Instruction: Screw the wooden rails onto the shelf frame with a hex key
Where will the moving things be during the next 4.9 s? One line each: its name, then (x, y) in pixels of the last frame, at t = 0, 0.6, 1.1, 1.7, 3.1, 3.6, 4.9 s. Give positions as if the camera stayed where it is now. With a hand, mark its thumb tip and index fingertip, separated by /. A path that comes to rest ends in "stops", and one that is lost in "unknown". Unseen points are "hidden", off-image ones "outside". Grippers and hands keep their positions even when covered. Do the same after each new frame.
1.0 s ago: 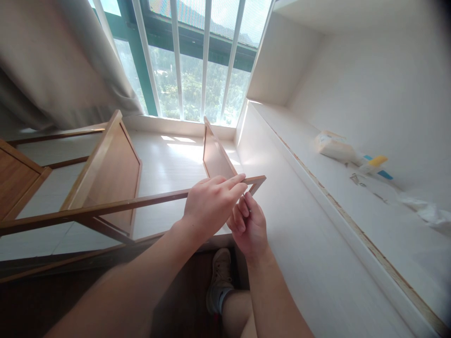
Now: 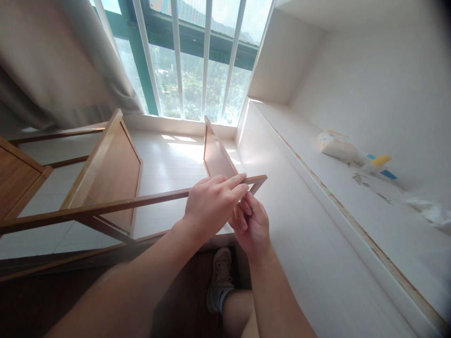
right hand: (249, 193)/(249, 215) (248, 192)/(250, 214) (257, 192)/(249, 213) (251, 206)/(248, 220) (248, 206)/(245, 224) (251, 200)/(249, 224) (247, 200)/(242, 218)

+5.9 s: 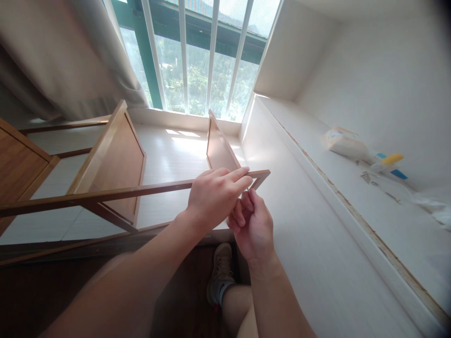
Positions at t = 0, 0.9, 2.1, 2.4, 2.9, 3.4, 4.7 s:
right hand: (252, 190)/(250, 211) (252, 200)/(244, 213) (250, 199)/(250, 217) (251, 197)/(246, 217) (255, 196)/(247, 219) (257, 196)/(246, 217) (254, 201)/(255, 203)

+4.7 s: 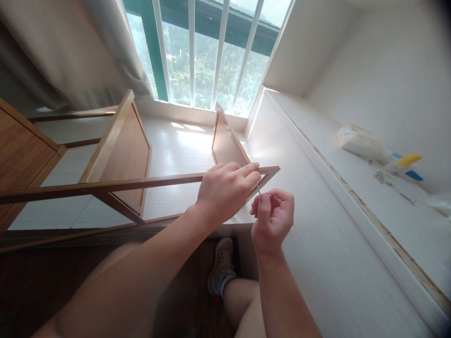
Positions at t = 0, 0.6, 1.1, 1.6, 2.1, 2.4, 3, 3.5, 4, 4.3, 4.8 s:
right hand: (264, 197)/(264, 199) (263, 196)/(257, 213) (262, 196)/(259, 213) (266, 193)/(261, 214) (265, 192)/(262, 212) (262, 193)/(252, 215) (265, 198)/(265, 222) (265, 197)/(258, 222) (259, 195)/(248, 218) (261, 194)/(250, 218) (264, 191)/(257, 213)

